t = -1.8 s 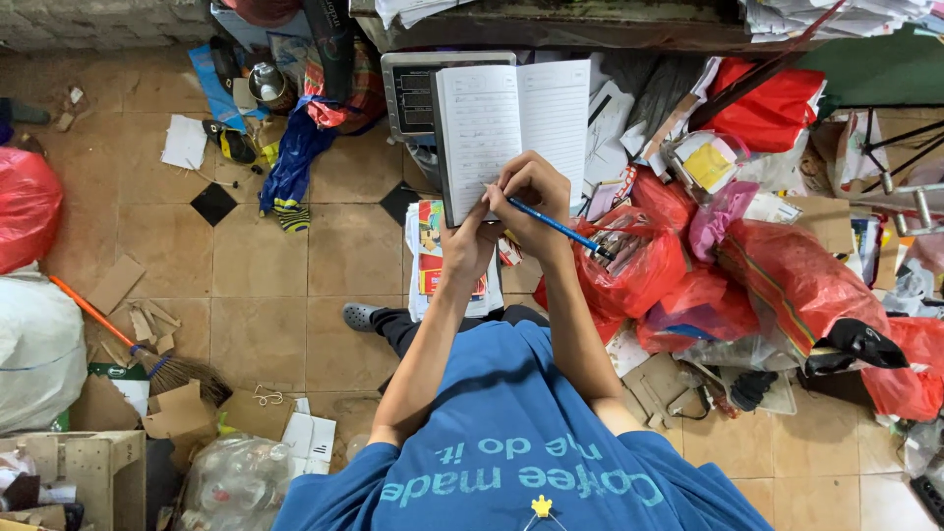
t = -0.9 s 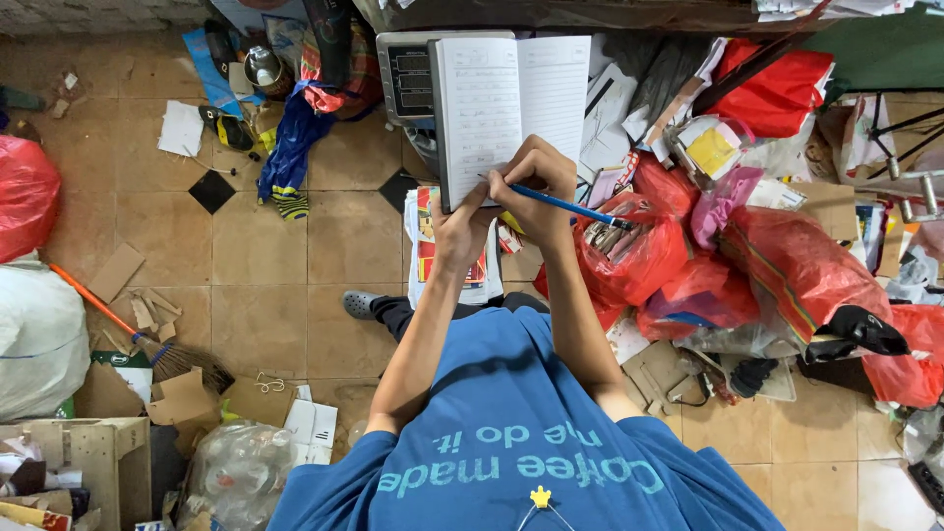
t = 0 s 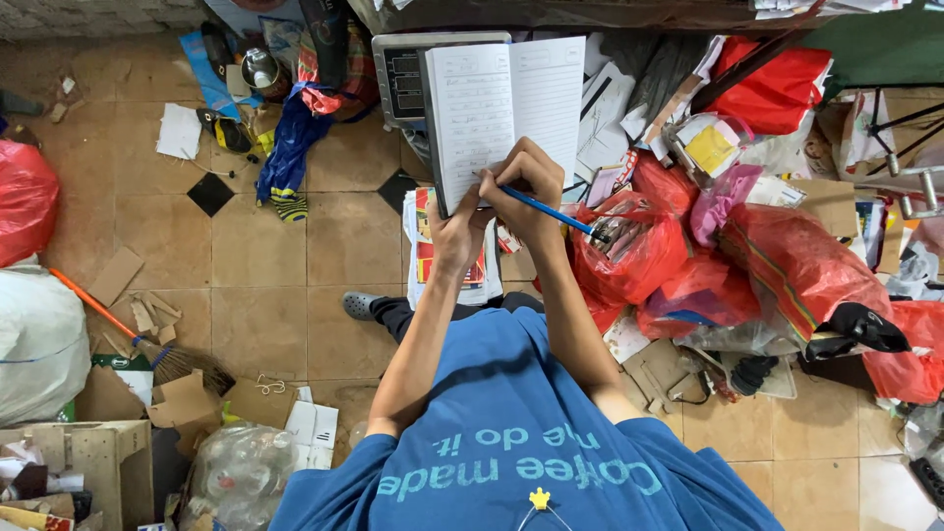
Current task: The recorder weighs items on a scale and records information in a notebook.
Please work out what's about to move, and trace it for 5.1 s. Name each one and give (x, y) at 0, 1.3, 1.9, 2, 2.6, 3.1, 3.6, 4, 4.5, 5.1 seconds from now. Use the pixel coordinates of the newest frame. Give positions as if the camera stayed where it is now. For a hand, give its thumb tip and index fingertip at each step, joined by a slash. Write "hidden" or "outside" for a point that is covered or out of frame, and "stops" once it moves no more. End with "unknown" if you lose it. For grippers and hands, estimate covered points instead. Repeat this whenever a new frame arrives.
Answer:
black pocket notebook: (504, 118) (505, 116) (504, 120) (502, 116) (507, 115) (506, 115) (505, 116) (507, 118) (498, 132) (504, 138)
blue pen: (546, 209) (562, 203) (563, 203) (563, 203) (572, 206) (564, 207) (568, 207) (589, 200) (585, 179) (592, 190)
right hand: (483, 172)/(506, 185) (495, 167)/(520, 182) (497, 167)/(518, 182) (497, 166)/(517, 180) (503, 168)/(525, 185) (500, 168)/(522, 184) (503, 167)/(523, 183) (523, 164)/(545, 183) (537, 136)/(591, 147) (547, 146)/(603, 148)

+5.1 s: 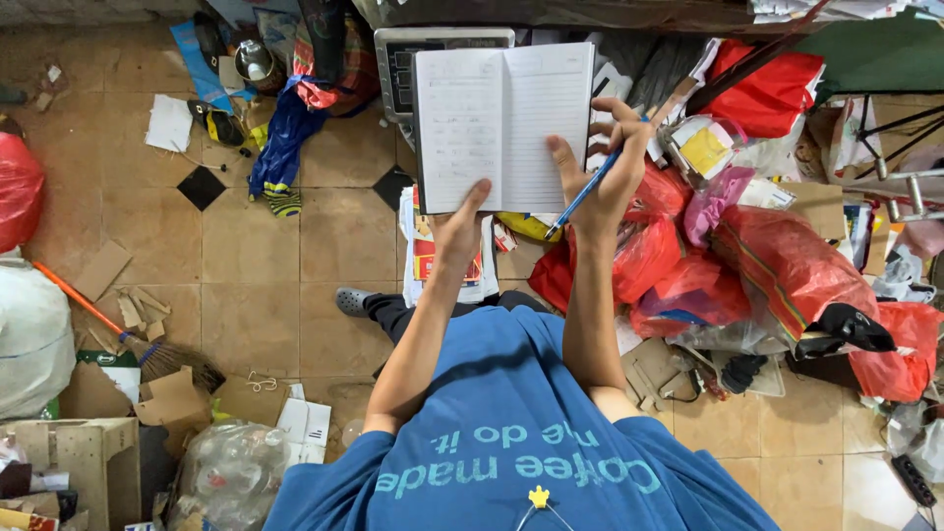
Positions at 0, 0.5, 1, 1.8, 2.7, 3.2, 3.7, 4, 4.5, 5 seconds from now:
blue pen: (593, 181) (541, 215) (556, 222) (563, 218) (559, 211) (562, 212) (567, 210) stops
left hand: (485, 183)/(473, 159) (481, 184)/(482, 171) (482, 188)/(488, 175) (485, 185)/(493, 171) stops
right hand: (547, 136)/(604, 139) (499, 172)/(504, 173) (493, 180)/(513, 185) (496, 173)/(518, 186) (494, 171)/(517, 184) (495, 171)/(516, 184) (501, 169)/(524, 184) (501, 168)/(523, 184) (505, 166)/(527, 183) (512, 166)/(531, 182)

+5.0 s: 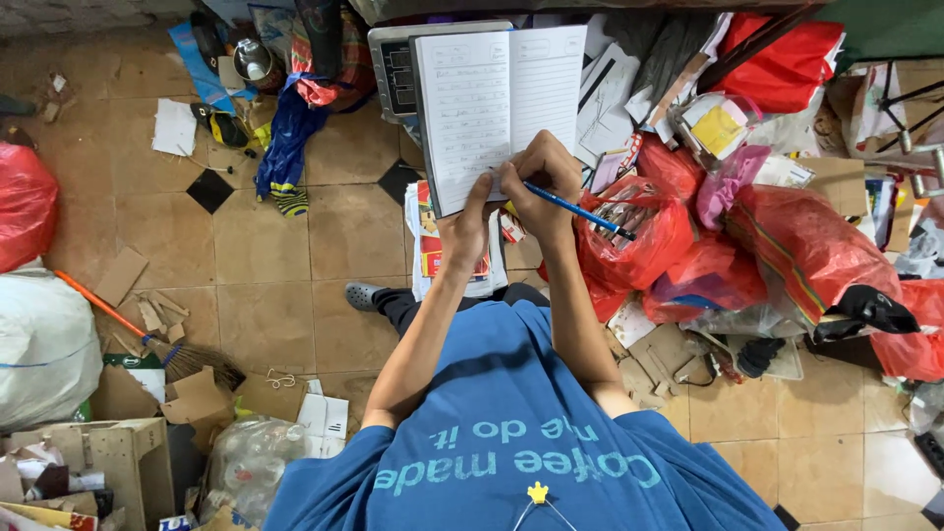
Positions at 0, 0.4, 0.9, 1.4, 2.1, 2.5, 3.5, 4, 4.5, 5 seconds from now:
blue pen: (571, 207) (590, 205) (570, 218) (577, 207) (587, 205) (591, 205) (590, 199) (589, 196) (592, 197) (620, 191)
right hand: (506, 162)/(525, 177) (524, 161)/(544, 177) (504, 168)/(526, 178) (507, 164)/(532, 180) (511, 164)/(536, 181) (515, 162)/(542, 181) (510, 163)/(535, 175) (511, 158)/(539, 175) (516, 160)/(539, 176) (539, 159)/(560, 171)

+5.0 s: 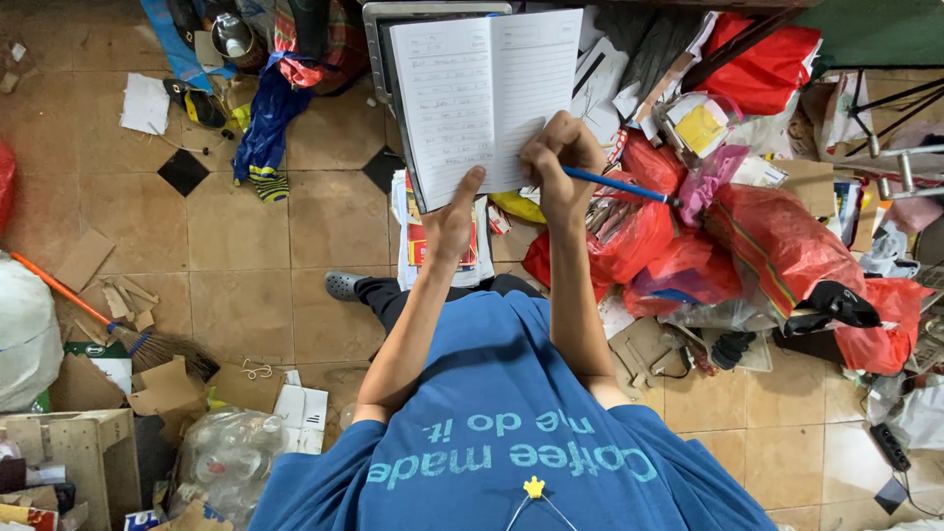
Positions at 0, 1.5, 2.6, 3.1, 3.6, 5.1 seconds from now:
black pocket notebook: (488, 106) (493, 136) (487, 146) (481, 156) (454, 190) outside
blue pen: (612, 183) (498, 112) (485, 143) hidden hidden hidden
left hand: (478, 172)/(474, 152) (483, 191)/(477, 172) (485, 197)/(482, 181) (487, 201)/(483, 169) (453, 172)/(448, 163) (543, 121)/(524, 110)
right hand: (534, 148)/(554, 160) (492, 149)/(506, 129) (531, 159)/(568, 109) (497, 178)/(514, 140) (473, 209)/(473, 193) (612, 29)/(615, 28)

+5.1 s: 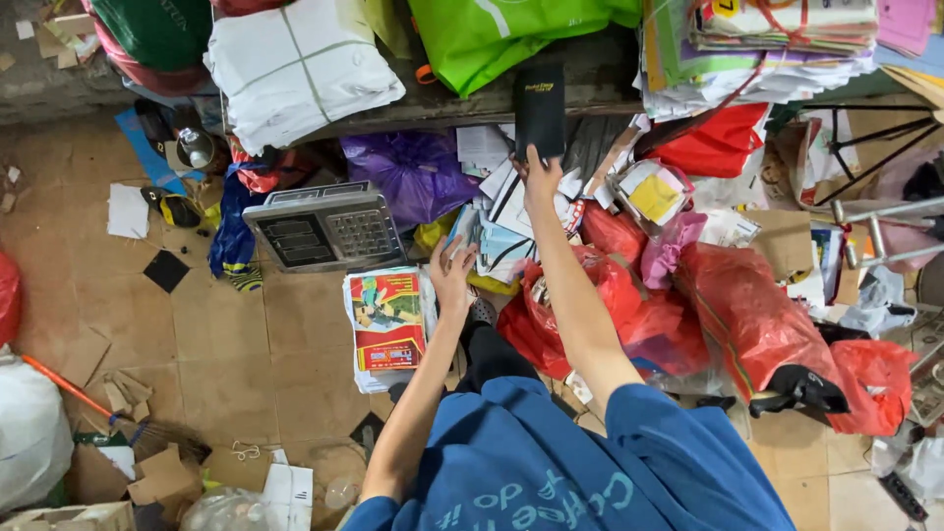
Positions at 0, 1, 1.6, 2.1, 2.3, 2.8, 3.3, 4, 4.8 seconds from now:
black pocket notebook: (540, 112) (526, 87) stops
paper stack with red booklet on top: (388, 324) (388, 324) (388, 324) (388, 324) (388, 324) (378, 314) (389, 337) (403, 385) (324, 436)
left hand: (460, 250)/(445, 235) (381, 295)/(375, 282) (311, 363)/(302, 350) (330, 369)/(323, 361) (330, 337)/(326, 334) (332, 298)/(346, 304) (348, 315)/(370, 316) (350, 363)/(383, 361) (254, 439)/(285, 410)
right hand: (529, 145)/(534, 141) (467, 269)/(463, 267) (404, 382)/(406, 376) (401, 360)/(423, 345) (405, 338)/(435, 324) (403, 314)/(410, 317) (411, 337)/(412, 337) (437, 401)/(444, 388) (357, 471)/(383, 434)

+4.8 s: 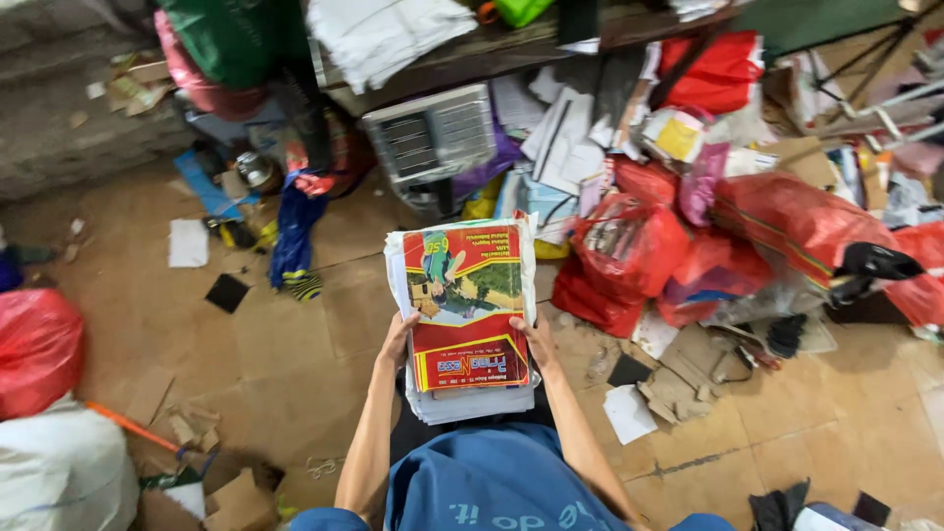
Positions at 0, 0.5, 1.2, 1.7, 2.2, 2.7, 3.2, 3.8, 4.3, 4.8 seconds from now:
paper stack with red booklet on top: (468, 314) (319, 313) (193, 168) (221, 118) (217, 83) (226, 89) (249, 82) (298, 103) (295, 125) (314, 107)
tied bundle of white paper: (383, 30) (383, 30) (383, 30) (383, 30) outside outside outside (467, 84) (445, 89) (509, 139)
left hand: (418, 313)/(428, 302) (229, 351)/(276, 324) (148, 231)/(202, 231) (29, 155)/(95, 163) (35, 87)/(99, 100) (40, 52)/(106, 64) (146, 38)/(202, 48) (213, 95)/(255, 95) (236, 125)/(257, 135) (273, 118)/(295, 121)
right hand: (513, 318)/(517, 303) (344, 291)/(364, 286) (199, 131)/(242, 139) (356, 27)/outside (356, 16)/(354, 12) outside/(356, 4) outside (426, 11)/(425, 33) (425, 42)/(427, 59) (467, 82)/(462, 101)

